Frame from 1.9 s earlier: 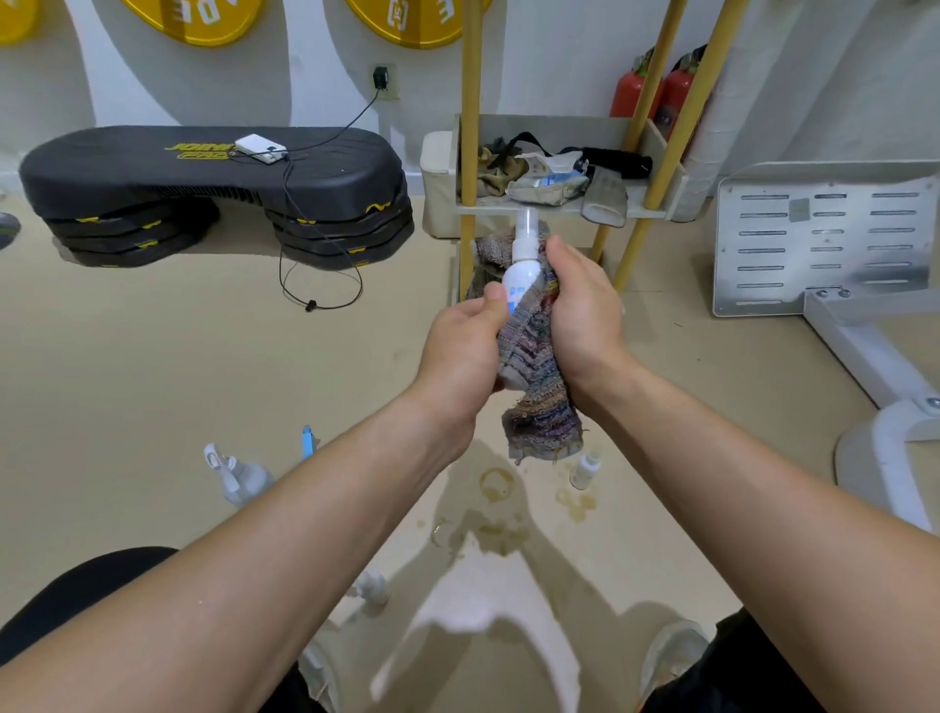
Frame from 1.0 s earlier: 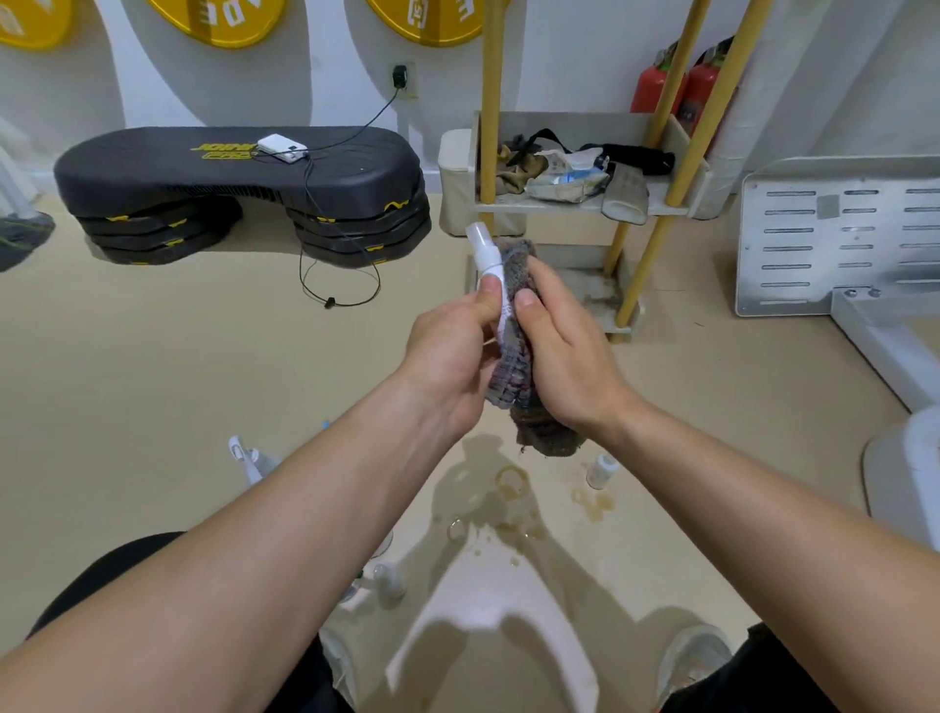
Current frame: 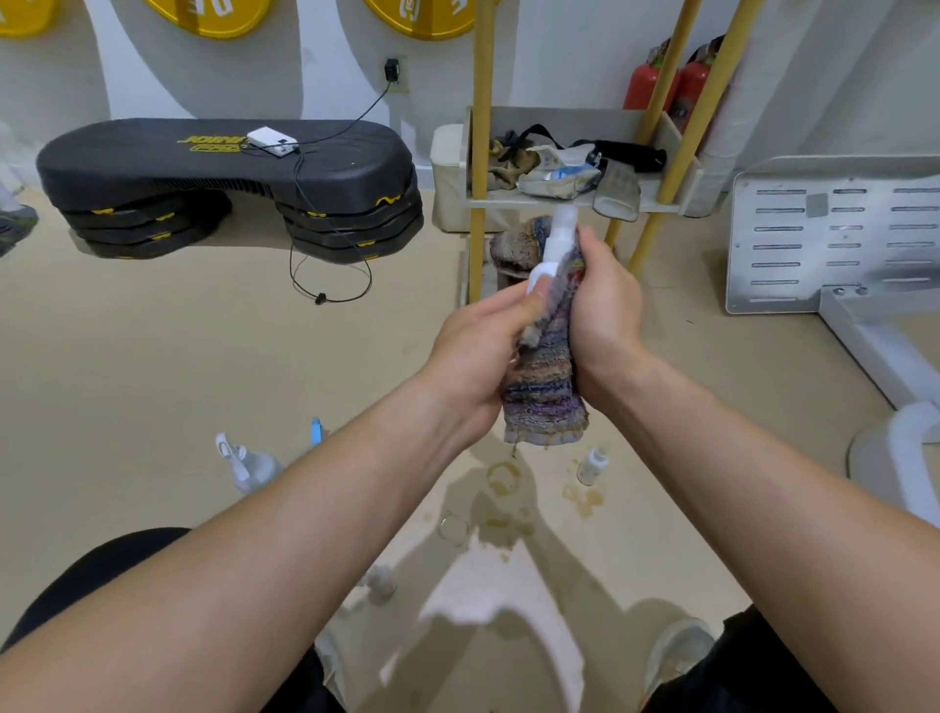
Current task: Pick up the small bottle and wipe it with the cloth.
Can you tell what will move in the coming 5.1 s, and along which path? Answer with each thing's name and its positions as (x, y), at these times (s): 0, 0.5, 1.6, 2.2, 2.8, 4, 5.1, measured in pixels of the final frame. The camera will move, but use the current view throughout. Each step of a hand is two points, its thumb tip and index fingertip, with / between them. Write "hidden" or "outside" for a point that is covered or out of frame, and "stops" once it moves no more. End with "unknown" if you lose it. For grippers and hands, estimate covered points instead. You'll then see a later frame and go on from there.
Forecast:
multicolored knitted cloth: (545, 360) (546, 352) (551, 367) (515, 370) (472, 503) (452, 520) (586, 551)
small white spray bottle: (546, 276) (535, 272) (523, 277) (467, 281) (400, 406) (394, 487) (395, 493)
left hand: (551, 287)/(570, 289) (524, 275)/(556, 299) (528, 310)/(560, 312) (459, 270)/(485, 278) (415, 422)/(391, 409) (401, 491)/(396, 485) (585, 520)/(587, 523)
right hand: (573, 234)/(543, 260) (574, 225)/(538, 250) (548, 242)/(531, 279) (521, 297)/(524, 331) (436, 437)/(390, 443) (413, 483)/(401, 497) (586, 519)/(578, 516)

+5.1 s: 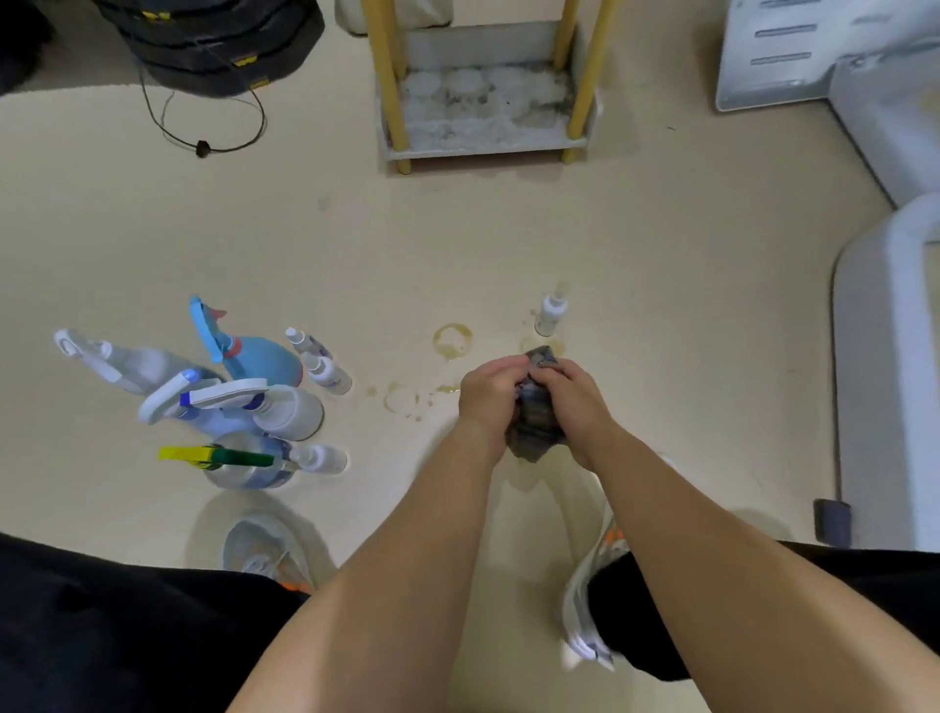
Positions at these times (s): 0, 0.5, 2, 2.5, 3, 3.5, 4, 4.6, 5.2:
multicolored knitted cloth: (535, 407) (585, 342) outside outside outside (359, 0) outside outside outside
small white spray bottle with blue label: (551, 312) (551, 312) (354, 231) (335, 193) (334, 117) (342, 97) (317, 56) (318, 50) (323, 41)
left hand: (531, 374)/(535, 377) (566, 323)/(529, 296) (341, 151)/(348, 127) (328, 97)/(326, 97) (313, 42)/(298, 11) outside outside outside outside
right hand: (534, 373)/(525, 371) (607, 320)/(602, 307) outside outside outside outside outside outside outside

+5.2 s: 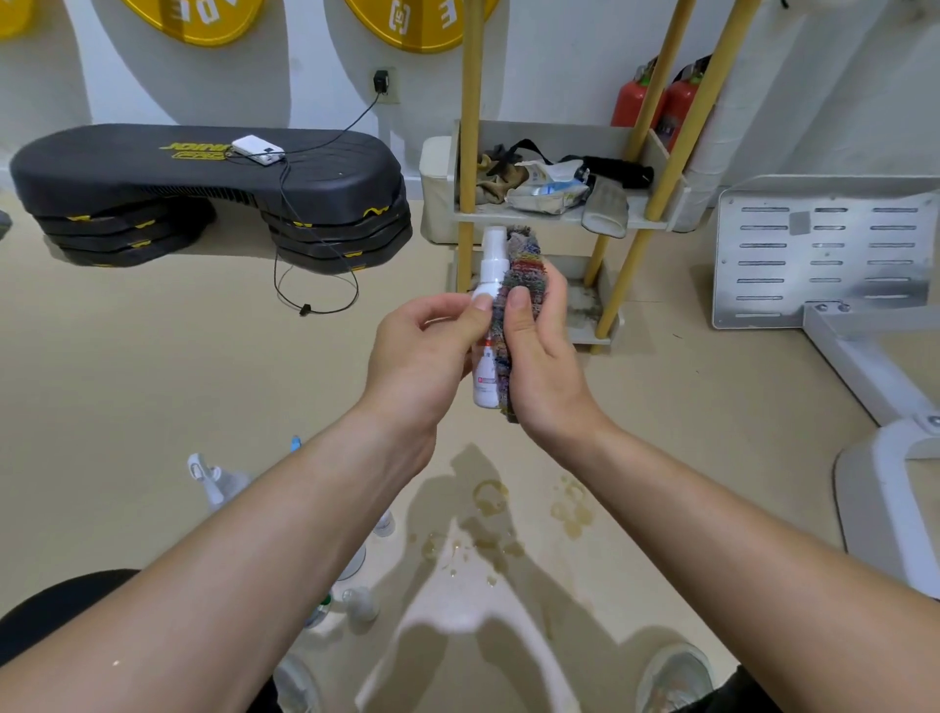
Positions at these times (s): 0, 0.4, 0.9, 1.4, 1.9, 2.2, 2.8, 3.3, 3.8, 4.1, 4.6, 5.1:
multicolored knitted cloth: (521, 294) (514, 320) (532, 331) (491, 298) (500, 301) (470, 331) (508, 348) (483, 322) (515, 399) (523, 364) (487, 352) (519, 362)
small white spray bottle with blue label: (489, 331) (485, 342) (506, 346) (470, 328) (482, 339) (439, 324) (488, 367) (472, 347) (488, 344) (502, 362) (452, 325) (508, 377)
left hand: (482, 301)/(482, 307) (475, 303)/(505, 323) (504, 328)/(508, 323) (444, 304)/(470, 307) (477, 303)/(503, 309) (419, 288)/(460, 305) (462, 333)/(485, 330) (472, 327)/(489, 325) (480, 332)/(487, 317) (506, 344)/(500, 319) (440, 320)/(464, 328) (516, 376)/(505, 358)
right hand: (508, 281)/(507, 257) (522, 287)/(500, 277) (542, 283)/(489, 307) (484, 306)/(506, 241) (504, 292)/(494, 264) (463, 352)/(473, 294) (520, 306)/(485, 303) (487, 318)/(471, 276) (519, 334)/(487, 351) (529, 308)/(493, 299) (474, 360)/(481, 298) (531, 299)/(498, 287)

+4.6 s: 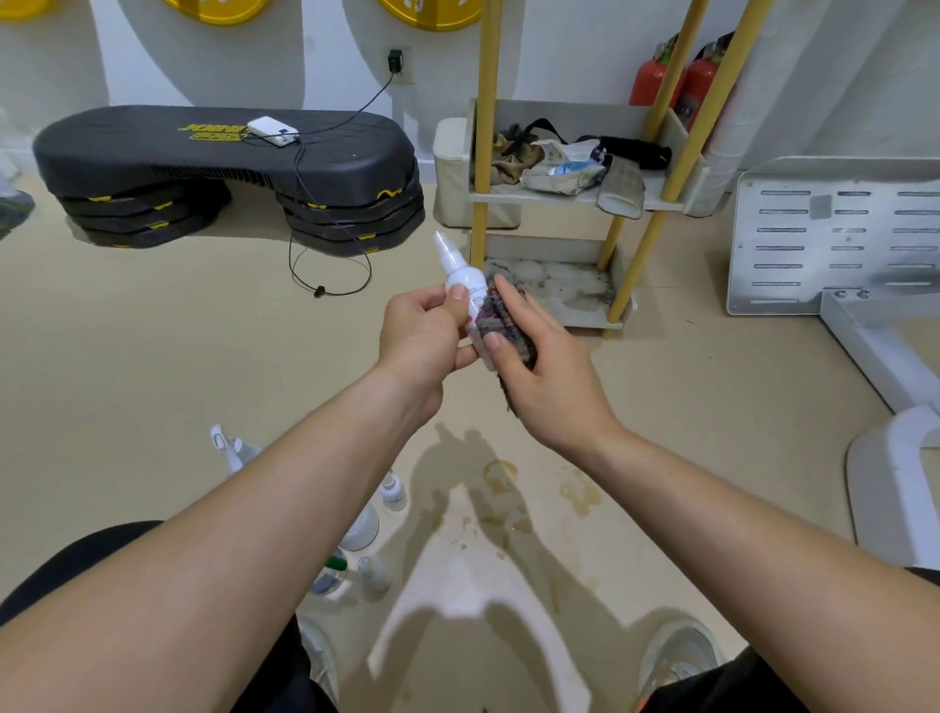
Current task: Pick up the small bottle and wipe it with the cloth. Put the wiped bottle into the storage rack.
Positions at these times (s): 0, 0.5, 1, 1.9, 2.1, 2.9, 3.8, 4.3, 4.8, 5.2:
multicolored knitted cloth: (502, 323) (534, 334) (528, 366) (504, 491) (469, 537) (452, 547) (470, 502) (496, 484) (505, 442) (618, 239)
small white spray bottle: (392, 490) (392, 490) (392, 490) (392, 490) (392, 490) (392, 490) (421, 484) (451, 463) (466, 419) (555, 213)
small white spray bottle with blue label: (468, 298) (522, 349) (469, 315) (451, 428) (424, 477) (429, 550) (438, 503) (466, 481) (477, 437) (571, 226)
small translucent white spray bottle: (373, 575) (373, 575) (373, 575) (373, 575) (373, 575) (373, 575) (407, 531) (399, 449) (412, 420) (493, 214)
left hand: (456, 293)/(479, 301) (530, 348)/(520, 331) (459, 299)/(462, 298) (452, 443)/(453, 409) (421, 489)/(424, 467) (379, 572)/(338, 577) (410, 519)/(404, 543) (409, 443)/(398, 460) (417, 411)/(399, 428) (514, 191)/(478, 219)
right hand: (489, 331)/(497, 271) (547, 272)/(514, 261) (540, 331)/(504, 311) (433, 403)/(458, 410) (401, 452)/(446, 459) (403, 500)/(428, 498) (426, 458)/(439, 462) (458, 435)/(472, 443) (473, 399)/(486, 409) (572, 173)/(584, 198)

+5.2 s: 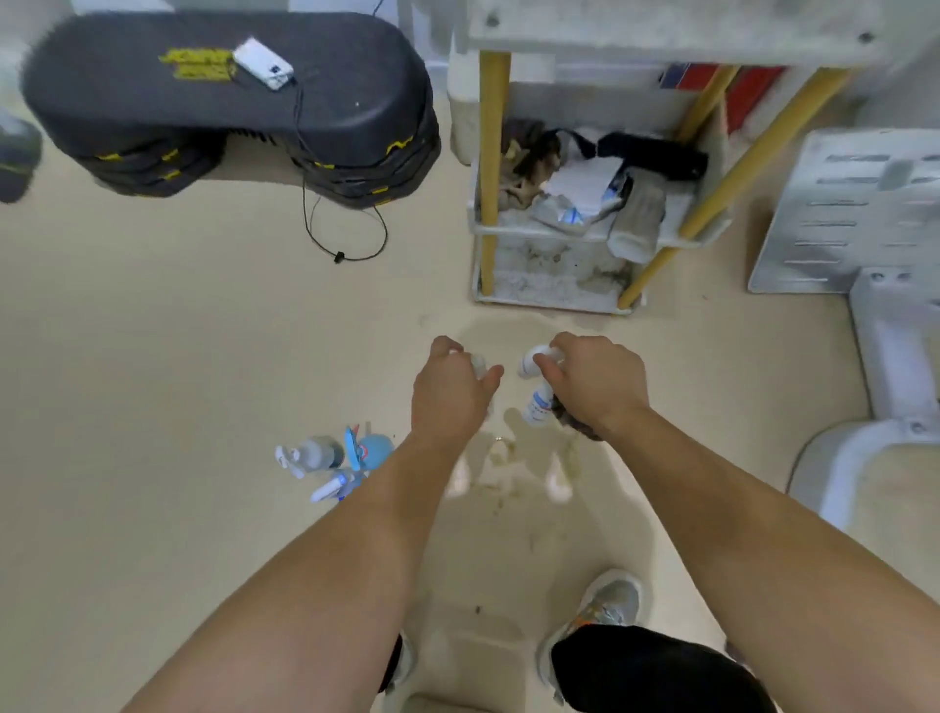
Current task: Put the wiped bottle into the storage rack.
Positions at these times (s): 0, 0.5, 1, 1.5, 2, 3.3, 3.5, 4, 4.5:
multicolored knitted cloth: (576, 422) outside outside outside outside outside outside outside outside
small white spray bottle: (535, 362) outside outside outside outside outside outside outside outside
small white spray bottle with blue label: (540, 400) outside outside outside outside outside outside outside outside
small translucent white spray bottle: (479, 368) (787, 47) outside outside outside outside outside outside outside
left hand: (495, 363)/(467, 369) outside outside outside outside outside outside outside outside
right hand: (547, 352)/(560, 357) outside outside outside outside outside outside outside outside

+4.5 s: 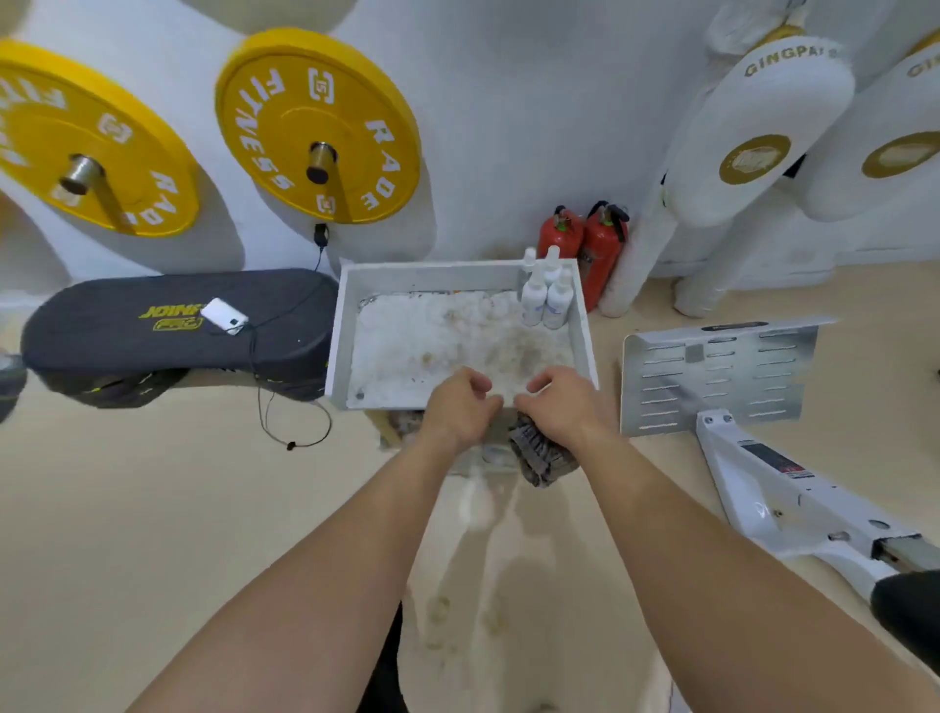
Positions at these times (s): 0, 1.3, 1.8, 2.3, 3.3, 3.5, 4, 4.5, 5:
multicolored knitted cloth: (540, 453) (339, 709) (330, 623) (345, 620) (418, 633) (450, 544) (538, 311) (541, 309) (556, 328)
blue trigger spray bottle: (321, 627) (321, 627) (321, 627) (320, 620) (353, 525) (368, 427) (455, 283) (476, 280) (490, 278)
white trigger spray bottle with dark blue nozzle: hidden (307, 686) (320, 681) (334, 648) (356, 607) (371, 516) (478, 313) (498, 313) (503, 322)
pale blue spray bottle with white trigger: hidden (289, 678) (289, 678) (282, 678) (271, 622) (285, 505) (413, 274) (444, 270) (431, 280)
clear spray bottle with yellow-green trigger: hidden outside outside (316, 683) (303, 677) (318, 587) (428, 325) (459, 321) (466, 332)
left hand: (501, 396)/(488, 387) outside/(308, 712) outside (311, 689)/(298, 686) (272, 677)/(282, 644) (289, 569)/(288, 534) (411, 309)/(410, 297) (450, 303)/(444, 294) (473, 325)/(444, 290)
right hand: (516, 396)/(528, 389) (314, 690)/(311, 675) (325, 667)/(321, 666) (319, 639)/(327, 626) (348, 589)/(367, 553) (366, 491)/(395, 456) (471, 280)/(490, 262) (494, 272)/(499, 264) (517, 298)/(512, 287)

